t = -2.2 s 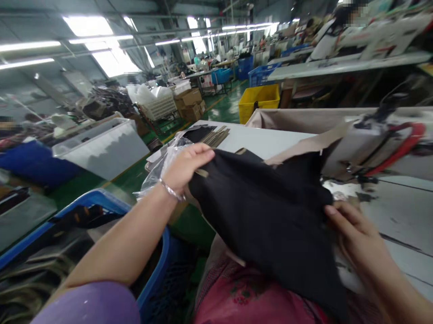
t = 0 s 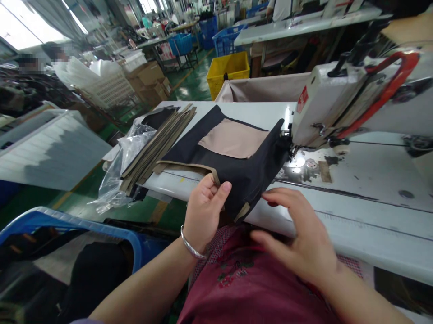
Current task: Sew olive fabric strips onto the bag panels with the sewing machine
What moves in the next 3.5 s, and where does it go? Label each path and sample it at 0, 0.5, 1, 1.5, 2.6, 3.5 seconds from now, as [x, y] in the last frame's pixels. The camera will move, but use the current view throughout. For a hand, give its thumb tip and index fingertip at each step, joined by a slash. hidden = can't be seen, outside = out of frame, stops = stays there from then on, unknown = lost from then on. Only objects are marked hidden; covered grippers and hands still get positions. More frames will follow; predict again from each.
black bag panel with tan pocket and olive trim: [230, 157] [235, 149] [233, 152] [226, 152] [228, 152] hidden
left hand: [233, 184]/[234, 173] [241, 188]/[236, 163] [258, 180]/[254, 181] [255, 156]/[236, 174] [255, 153]/[236, 168] unknown
right hand: [257, 227]/[265, 197] [254, 214]/[258, 188] [299, 184]/[291, 181] [345, 145]/[344, 161] [352, 145]/[331, 154] [319, 172]/[310, 175]

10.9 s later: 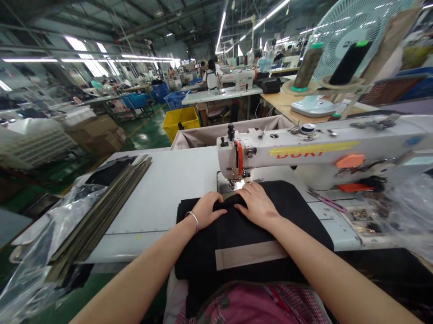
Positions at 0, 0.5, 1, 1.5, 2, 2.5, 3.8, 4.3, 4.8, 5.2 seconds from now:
olive zippered bag panel with black lining: [250, 236] [251, 234] [269, 240] [275, 234] [253, 232] [249, 232] [283, 217] [265, 210] stops
left hand: [228, 211]/[223, 202] [232, 233]/[231, 207] [252, 238]/[256, 211] [263, 231]/[267, 211] [268, 230]/[271, 219] [257, 226]/[258, 210] [247, 215]/[244, 198] [225, 218]/[229, 208] [123, 210]/[116, 208] [134, 204]/[133, 207]
right hand: [237, 205]/[237, 194] [305, 257]/[320, 281] [344, 259]/[343, 242] [348, 249]/[342, 227] [301, 271]/[280, 253] [266, 218]/[258, 199] [266, 218]/[257, 195] [254, 246]/[247, 215] stops

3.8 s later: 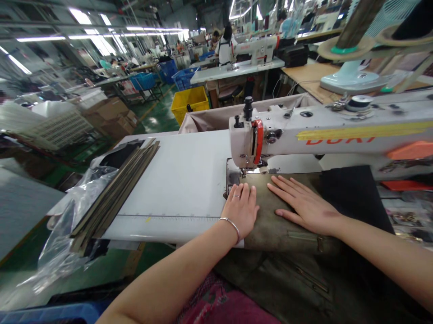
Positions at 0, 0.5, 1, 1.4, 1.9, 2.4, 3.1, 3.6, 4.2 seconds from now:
olive zippered bag panel with black lining: [301, 212] [280, 203] [280, 203] [282, 204] [286, 209] [301, 212] [305, 209] [301, 205] [299, 202]
olive fabric strip: hidden hidden hidden [141, 177] [171, 227] [245, 253] [245, 226] [246, 216] [248, 218]
left hand: [259, 206]/[255, 188] [234, 208]/[238, 198] [133, 192]/[127, 190] [142, 188]/[142, 191] [192, 213]/[189, 215] [231, 211]/[239, 192] [243, 204]/[251, 195] [243, 202]/[250, 192] [244, 198]/[250, 189]
right hand: [280, 211]/[271, 185] [264, 239]/[259, 206] [266, 236]/[261, 204] [264, 237]/[258, 205] [255, 226]/[241, 210] [246, 229]/[231, 221] [257, 207]/[249, 187] [256, 208]/[250, 188] [255, 203]/[248, 183]

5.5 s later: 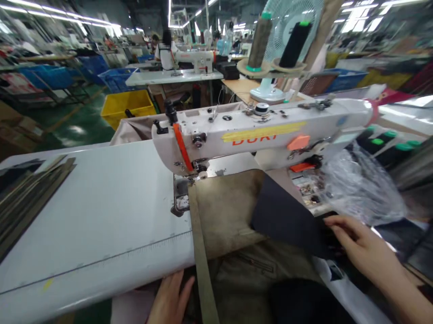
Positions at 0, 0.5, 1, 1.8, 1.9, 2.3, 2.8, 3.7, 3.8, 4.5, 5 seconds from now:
olive zippered bag panel with black lining: [250, 216] [251, 225] [245, 235] [230, 225] [232, 224] [234, 235] [239, 241] [243, 232] [244, 231] [256, 217] [256, 233]
right hand: [333, 230]/[326, 222] [354, 226]/[351, 213] [303, 237]/[300, 226] [305, 255]/[283, 243] [302, 266]/[281, 240] [296, 274]/[286, 271] [305, 257]/[293, 254] [291, 208]/[282, 200] [287, 207]/[282, 197] [278, 176]/[285, 173] [253, 310]/[222, 293]

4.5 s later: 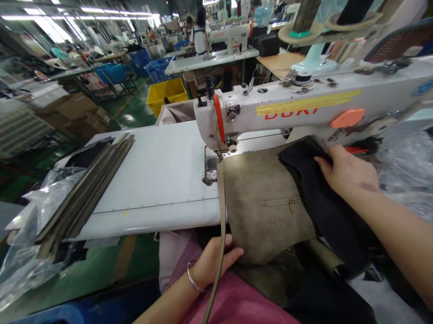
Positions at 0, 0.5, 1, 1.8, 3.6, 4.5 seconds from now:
olive zippered bag panel with black lining: [281, 198] [279, 208] [278, 209] [280, 202] [273, 194] [265, 174]
olive fabric strip: [222, 234] [222, 234] [213, 236] [206, 178] [224, 209] [225, 192]
left hand: [246, 251]/[244, 251] [248, 258]/[256, 245] [219, 210]/[229, 201] [223, 193]/[216, 208] [223, 211]/[232, 198] [222, 178]/[229, 171]
right hand: [313, 161]/[322, 158] [268, 268]/[242, 246] [262, 265]/[242, 248] [256, 251]/[237, 239] unknown

